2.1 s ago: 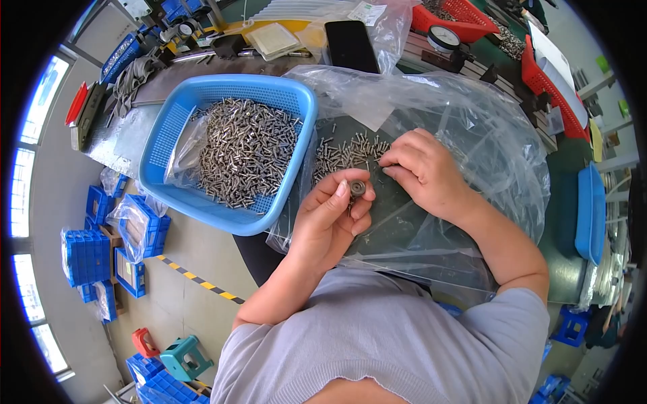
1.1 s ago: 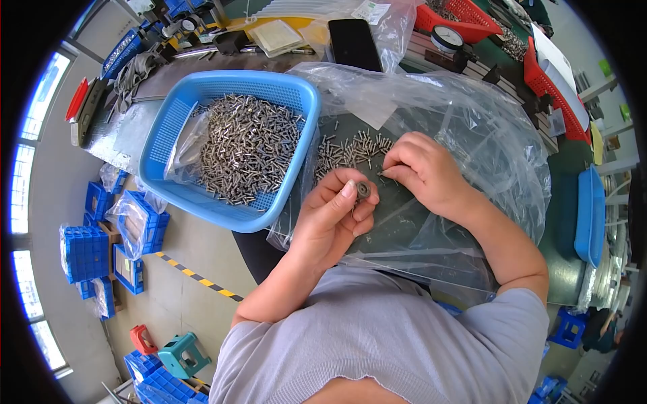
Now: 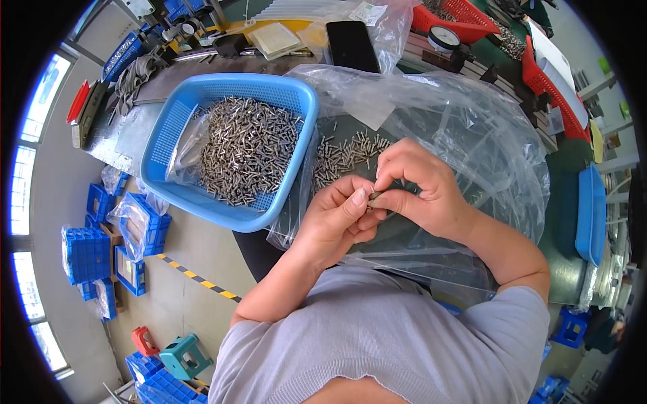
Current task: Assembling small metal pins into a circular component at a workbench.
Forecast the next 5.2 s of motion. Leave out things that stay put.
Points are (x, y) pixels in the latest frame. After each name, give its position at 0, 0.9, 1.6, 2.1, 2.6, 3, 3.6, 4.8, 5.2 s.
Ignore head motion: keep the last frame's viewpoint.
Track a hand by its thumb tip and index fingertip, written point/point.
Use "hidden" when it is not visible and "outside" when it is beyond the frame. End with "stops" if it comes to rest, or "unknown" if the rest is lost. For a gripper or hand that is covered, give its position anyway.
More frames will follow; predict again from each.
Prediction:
round metal ring component: (369, 199) (362, 186) (371, 196) (368, 196) (357, 184) (356, 185) (367, 195) (366, 189) (364, 190)
small metal pin: hidden hidden hidden hidden hidden (377, 173) (373, 192) hidden hidden
left hand: (362, 191)/(374, 192) (348, 184)/(359, 176) (358, 189)/(369, 185) (357, 189)/(372, 191) (342, 183)/(359, 174) (342, 183)/(357, 174) (355, 186)/(365, 184) (353, 184)/(368, 181) (352, 184)/(366, 179)
right hand: (377, 204)/(384, 186) (386, 170)/(388, 162) (383, 191)/(385, 187) (380, 203)/(383, 188) (386, 171)/(376, 159) (387, 178)/(384, 168) (383, 188)/(387, 186) (405, 161)/(400, 153) (403, 169)/(403, 161)

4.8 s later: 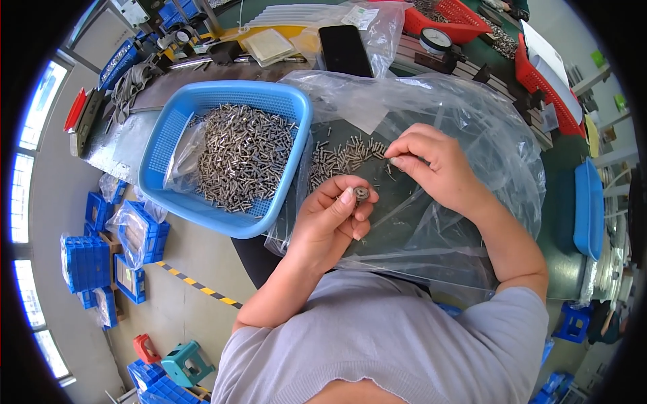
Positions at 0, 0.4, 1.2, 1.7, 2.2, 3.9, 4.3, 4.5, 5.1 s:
round metal ring component: (361, 193) (359, 194) (362, 199) (363, 202) (359, 184) (357, 207) (344, 203) (349, 205) (372, 217)
small metal pin: (388, 165) (387, 171) (369, 196) hidden hidden hidden hidden hidden hidden
handful of metal pins: hidden hidden hidden hidden (352, 200) hidden (340, 214) (345, 217) (355, 211)
right hand: (399, 164)/(394, 156) (398, 172)/(397, 164) (376, 193)/(380, 191) (369, 209)/(375, 194) (370, 193)/(373, 185) (401, 174)/(395, 161) (383, 185)/(387, 177) (381, 185)/(386, 176) (510, 89)/(501, 89)

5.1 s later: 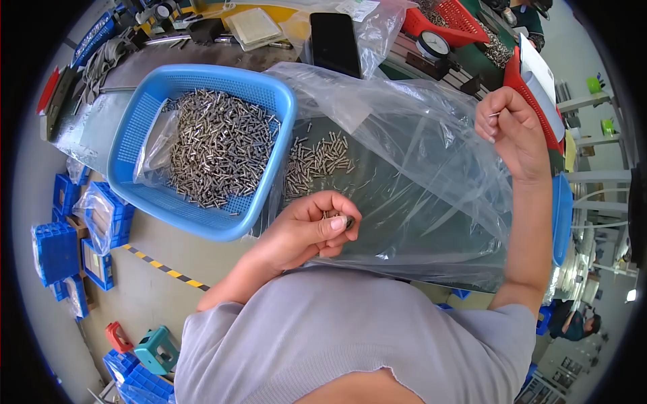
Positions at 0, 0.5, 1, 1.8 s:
round metal ring component: (348, 222) (344, 219) (336, 233) hidden
small metal pin: (493, 115) (385, 138) (341, 159) (327, 196)
handful of metal pins: (331, 215) (323, 213) (315, 224) hidden
left hand: (341, 218)/(353, 218) (335, 214)/(352, 214) (326, 228)/(343, 221) unknown
right hand: (504, 116)/(494, 113) (405, 147)/(398, 131) (353, 166)/(348, 154) (335, 193)/(335, 191)

